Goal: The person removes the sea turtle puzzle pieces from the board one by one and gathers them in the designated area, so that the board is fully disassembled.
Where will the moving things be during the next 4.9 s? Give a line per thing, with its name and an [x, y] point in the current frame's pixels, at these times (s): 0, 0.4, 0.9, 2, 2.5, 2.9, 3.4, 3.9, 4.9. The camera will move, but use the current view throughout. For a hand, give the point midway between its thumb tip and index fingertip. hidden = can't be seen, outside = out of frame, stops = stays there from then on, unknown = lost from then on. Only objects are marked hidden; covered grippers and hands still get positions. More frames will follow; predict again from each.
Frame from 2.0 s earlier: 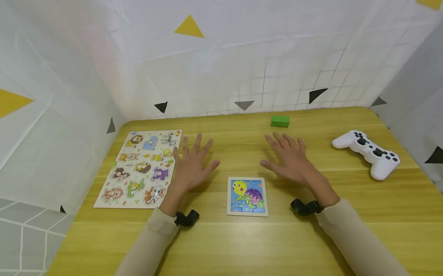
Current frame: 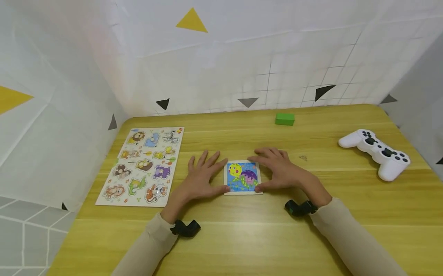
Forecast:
right hand: [256, 174] [257, 172] [260, 169] [244, 158] [244, 159] [243, 159] stops

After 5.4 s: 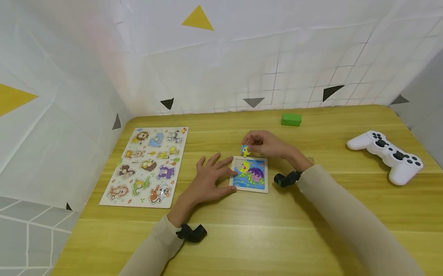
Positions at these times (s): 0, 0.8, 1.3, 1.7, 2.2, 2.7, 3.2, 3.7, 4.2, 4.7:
blue and yellow turtle face corner piece: [246, 150] [246, 146] [243, 141] [240, 136] stops
right hand: [249, 147] [250, 146] [248, 140] [244, 134] [243, 132] [246, 132] [250, 156] [253, 163] stops

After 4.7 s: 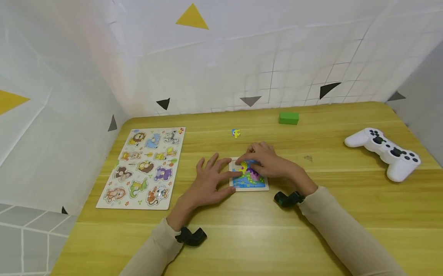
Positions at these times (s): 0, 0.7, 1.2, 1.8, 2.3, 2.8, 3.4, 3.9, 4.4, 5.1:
yellow and blue puzzle edge piece: [246, 165] [247, 164] [246, 164] [246, 155] [250, 143] [250, 134] stops
right hand: [248, 165] [249, 165] [248, 160] [252, 153] [258, 141] [256, 132] [254, 132] [254, 131] stops

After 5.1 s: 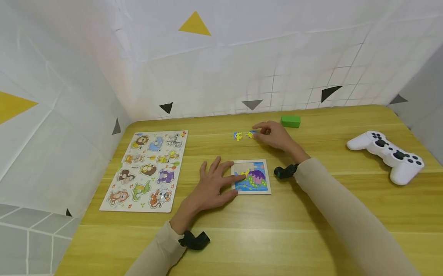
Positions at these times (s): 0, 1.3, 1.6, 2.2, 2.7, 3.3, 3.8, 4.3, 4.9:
blue puzzle corner piece: [259, 166] [259, 166] [259, 166] [261, 166] [259, 165] [258, 165] [260, 165] [262, 161] [270, 150]
right hand: [258, 132] [262, 173] [262, 173] [263, 173] [262, 170] [262, 167] [263, 167] [265, 161] [275, 150]

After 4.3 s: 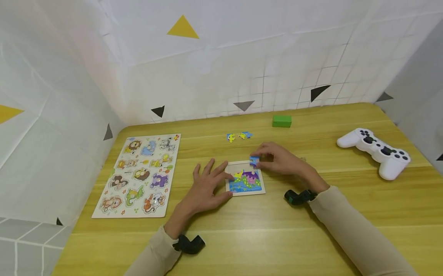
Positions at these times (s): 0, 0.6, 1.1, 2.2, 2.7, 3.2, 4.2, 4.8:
blue puzzle corner piece: [254, 161] [263, 150] [263, 140] [260, 135] stops
right hand: [258, 162] [267, 150] [268, 140] [263, 135] [264, 133] [264, 135] [241, 174] [243, 181]

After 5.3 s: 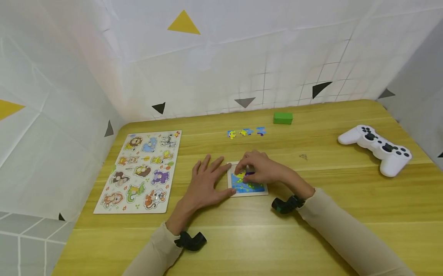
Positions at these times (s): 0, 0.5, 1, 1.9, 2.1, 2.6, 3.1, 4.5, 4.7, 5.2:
blue puzzle edge piece with yellow tab: [237, 178] [237, 178] [236, 177] [236, 173] [236, 169] [240, 158] [234, 149] [232, 147] stops
right hand: [245, 179] [245, 178] [243, 178] [242, 173] [242, 169] [245, 157] [240, 149] [239, 147] stops

